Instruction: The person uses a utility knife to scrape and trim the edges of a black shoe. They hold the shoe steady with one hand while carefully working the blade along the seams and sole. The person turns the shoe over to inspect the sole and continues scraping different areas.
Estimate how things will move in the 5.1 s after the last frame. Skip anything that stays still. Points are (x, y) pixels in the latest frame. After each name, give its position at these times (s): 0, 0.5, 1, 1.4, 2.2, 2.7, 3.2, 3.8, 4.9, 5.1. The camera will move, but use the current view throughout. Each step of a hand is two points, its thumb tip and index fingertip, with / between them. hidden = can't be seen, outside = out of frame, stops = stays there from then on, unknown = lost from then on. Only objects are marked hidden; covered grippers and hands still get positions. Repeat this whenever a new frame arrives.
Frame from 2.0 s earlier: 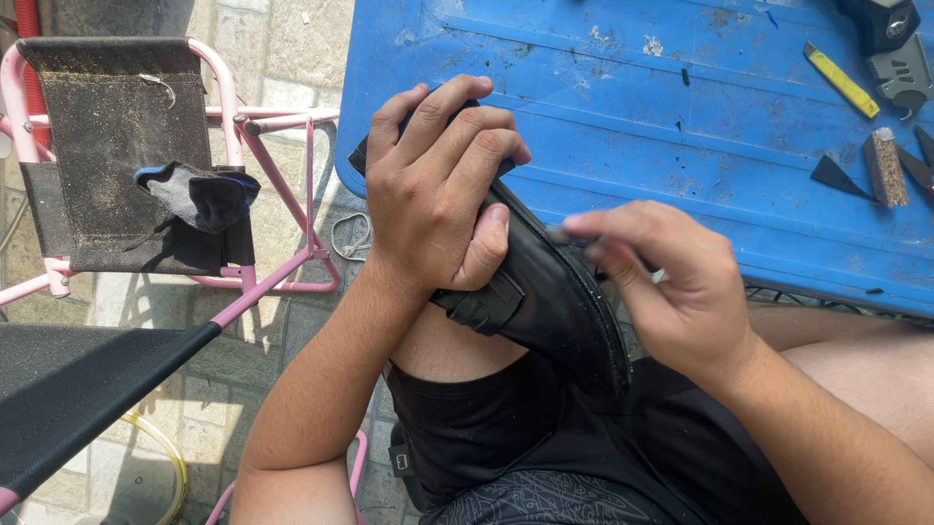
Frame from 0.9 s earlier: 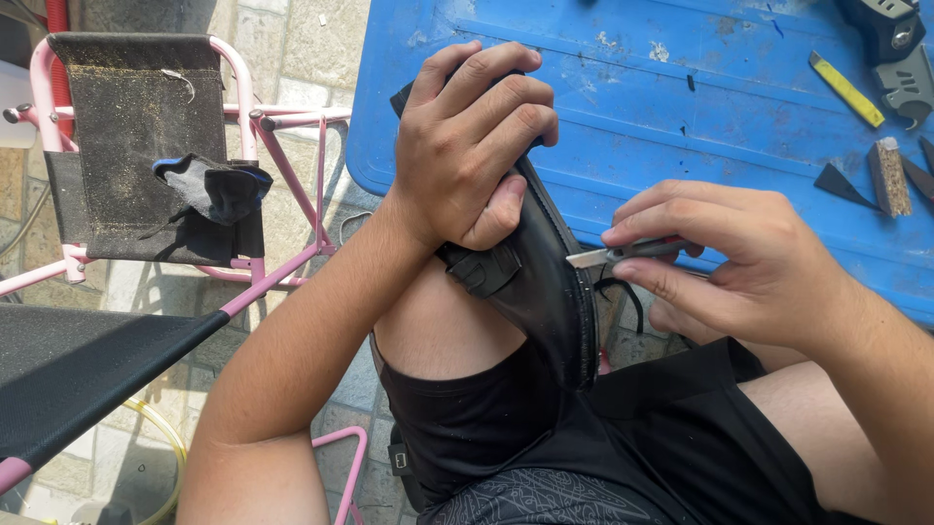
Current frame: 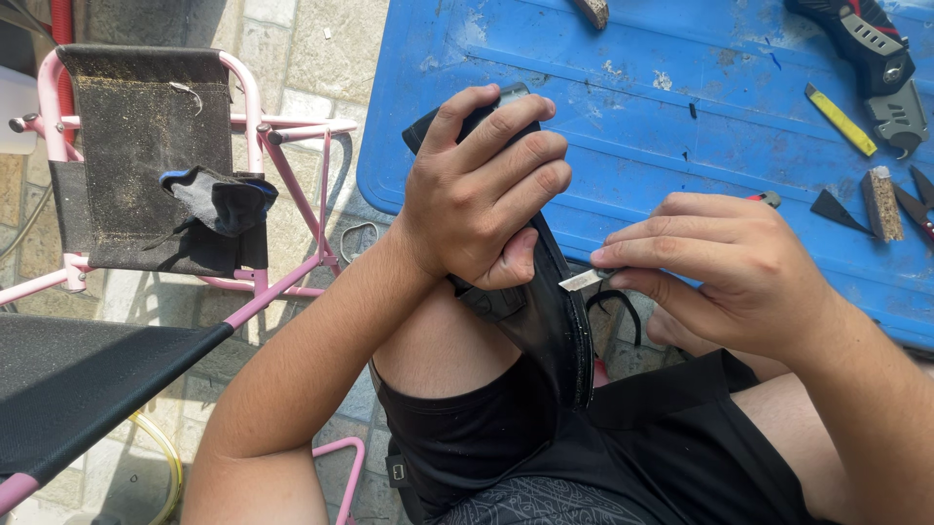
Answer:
black leather loafer: (534, 277) (535, 281) (532, 281) (537, 278) (584, 273) (597, 272) (558, 286) (585, 287) (639, 286) (640, 291)
grey and red snap-off utility knife: (664, 244) (646, 246) (627, 253) (649, 237) (777, 317) (763, 272) (688, 318) (718, 286) (745, 342) (748, 341)
left hand: (539, 230)/(557, 167) (537, 233)/(555, 171) (529, 225)/(552, 174) (529, 221)/(547, 172) (533, 284)/(510, 226) (558, 344)/(521, 263) (551, 299)/(514, 199) (514, 291)/(546, 206) (622, 360)/(617, 262) (626, 355)/(621, 283)
right hand: (619, 281)/(600, 258) (601, 278)/(576, 263) (585, 287)/(571, 275) (615, 248)/(602, 227) (702, 293)/(692, 254) (735, 216)/(700, 239) (617, 317)/(623, 232) (655, 295)/(686, 202) (647, 348)/(736, 214) (645, 349)/(753, 208)

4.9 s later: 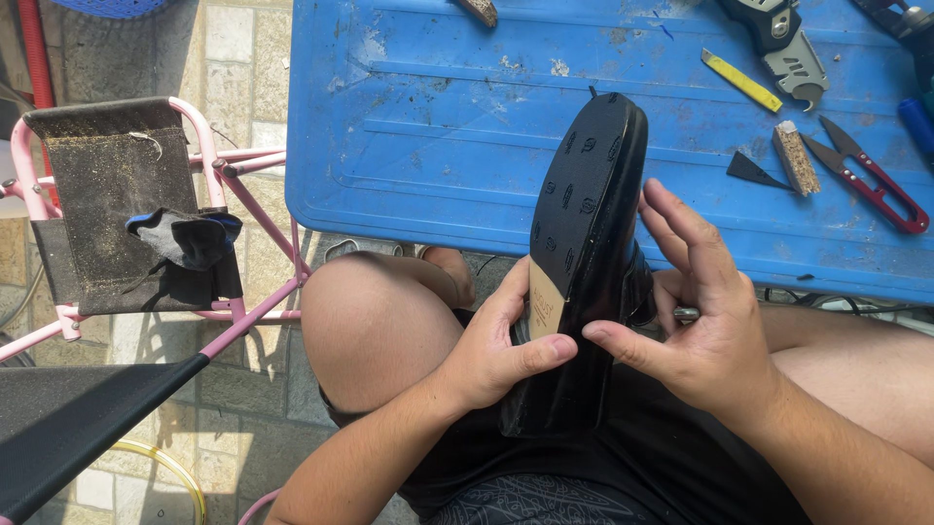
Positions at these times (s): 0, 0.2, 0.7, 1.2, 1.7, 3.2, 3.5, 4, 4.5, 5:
black leather loafer: (581, 270) (582, 275) (582, 272) (586, 275) (583, 275) (582, 309) (587, 309) (593, 309) (603, 308) (630, 299)
grey and red snap-off utility knife: (686, 314) (688, 311) (681, 312) (689, 308) (685, 307) (713, 126) (702, 135) (697, 150) (712, 165) (712, 165)
left hand: (565, 346)/(566, 249) (569, 341)/(575, 270) (577, 349)/(573, 271) (593, 361)/(568, 300) (593, 359)/(567, 295) (535, 348)/(601, 275) (546, 353)/(597, 272) (552, 359)/(598, 272) (571, 372)/(604, 281) (607, 429)/(571, 250)
right hand: (596, 331)/(660, 187) (593, 332)/(673, 179) (594, 332)/(658, 188) (600, 313)/(667, 198) (608, 300)/(657, 205) (694, 145)/(710, 76) (690, 150)/(694, 90) (688, 157)/(688, 103) (661, 291)/(652, 155) (706, 225)/(696, 199)

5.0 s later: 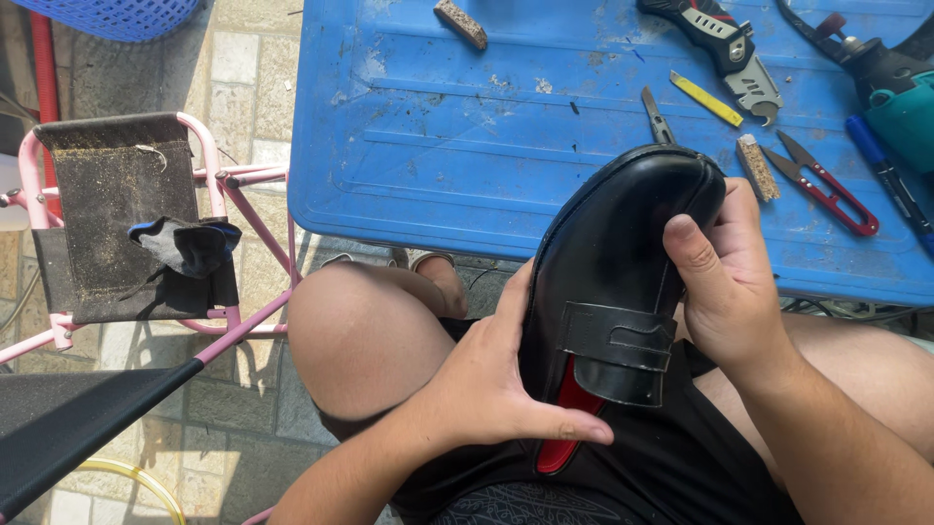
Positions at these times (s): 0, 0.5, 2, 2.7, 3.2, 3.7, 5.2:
black leather loafer: (613, 299) (555, 322) (566, 308) (554, 347) (534, 338) (506, 342) (496, 355)
grey and red snap-off utility knife: (667, 143) (667, 143) (667, 143) (667, 143) (667, 143) (667, 143) (621, 282)
left hand: (592, 420)/(557, 254) (520, 317)/(597, 301) (545, 357)/(547, 253) (538, 381)/(517, 264) (499, 376)/(495, 207) (546, 305)/(520, 264) (556, 362)/(522, 308)
right hand: (682, 230)/(673, 208) (620, 374)/(676, 177) (649, 319)/(652, 229) (659, 335)/(641, 275) (576, 311)/(565, 264) (623, 251)/(613, 230) (588, 333)/(574, 297)

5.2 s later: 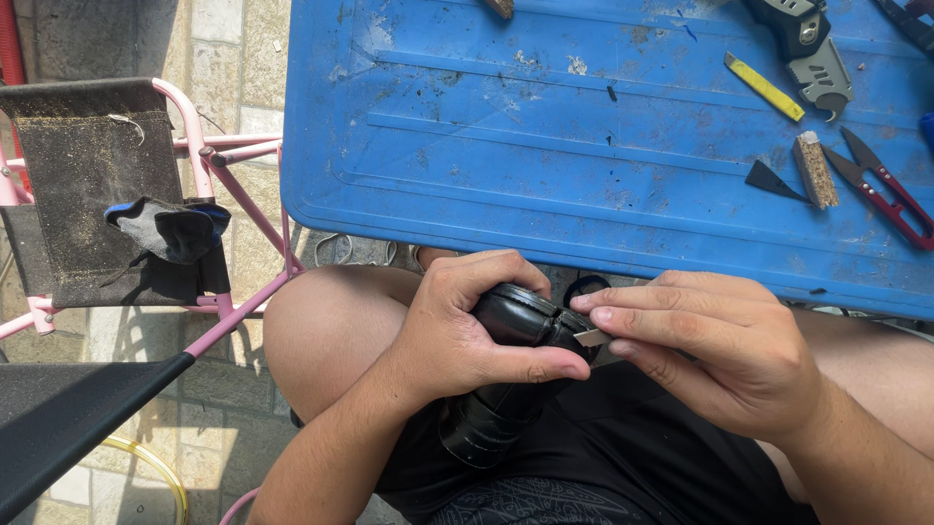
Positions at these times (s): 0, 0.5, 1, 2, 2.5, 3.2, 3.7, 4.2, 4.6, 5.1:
black leather loafer: (511, 365) (511, 369) (509, 372) (511, 374) (512, 375) (511, 376) (514, 377) (518, 380) stops
left hand: (576, 376)/(539, 313) (578, 386)/(543, 324) (583, 398)/(548, 334) (583, 390)/(542, 331) (585, 398)/(545, 338) (583, 401)/(549, 338) (584, 403)/(551, 338) (593, 408)/(560, 343) (595, 408)/(562, 343) (593, 415)/(566, 349)
right hand: (613, 346)/(601, 310) (610, 357)/(595, 319) (608, 355)/(592, 322) (611, 356)/(596, 319) (609, 361)/(591, 324) (609, 362)/(589, 327) (616, 366)/(592, 330) (617, 364)/(593, 329) (616, 362)/(595, 329) (626, 368)/(599, 326)

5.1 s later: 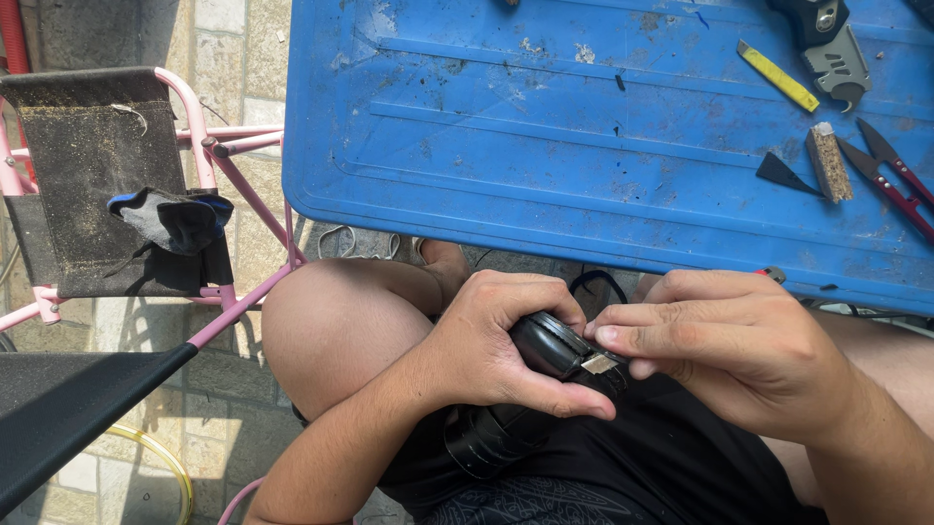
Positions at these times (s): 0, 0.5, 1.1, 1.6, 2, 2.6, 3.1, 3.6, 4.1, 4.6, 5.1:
black leather loafer: (521, 378) (525, 379) (524, 377) (526, 380) (531, 384) (529, 382) (524, 372) (545, 363) (558, 361) stops
grey and red snap-off utility knife: (682, 321) (687, 320) (691, 331) (692, 319) (685, 318) (689, 315) (691, 329) (684, 338) (692, 315) (690, 317) (795, 286)
left hand: (597, 411)/(570, 344) (604, 416)/(571, 346) (602, 415)/(567, 344) (600, 422)/(576, 348) (607, 429)/(582, 355) (612, 423)/(581, 350) (586, 399)/(557, 332) (605, 392)/(566, 306) (624, 361)/(566, 275) (623, 376)/(555, 261) (624, 368)/(557, 262)
right hand: (630, 363)/(603, 321) (633, 361)/(603, 317) (647, 363)/(627, 328) (631, 364)/(613, 332) (622, 364)/(604, 331) (626, 360)/(607, 332) (650, 347)/(626, 319) (619, 341)/(622, 305) (604, 348)/(632, 305) (629, 308)/(643, 288) (733, 247)/(735, 249)

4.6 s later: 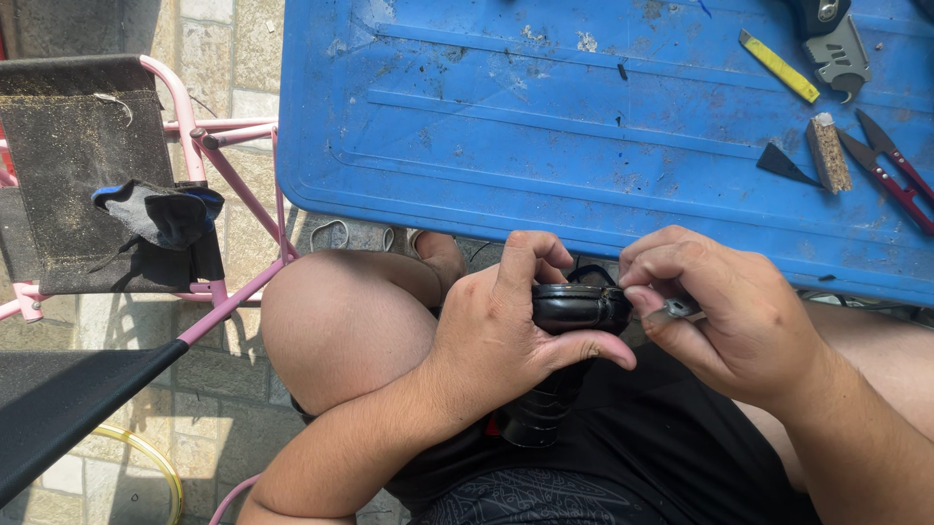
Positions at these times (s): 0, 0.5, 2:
black leather loafer: (558, 353) (557, 350) (511, 141)
grey and red snap-off utility knife: (689, 309) (794, 277) (702, 184)
left hand: (623, 369)/(555, 254) (624, 360)/(556, 255) (440, 179)/(440, 187)
right hand: (629, 301)/(644, 281) (734, 239)/(735, 241) (785, 190)/(786, 151)

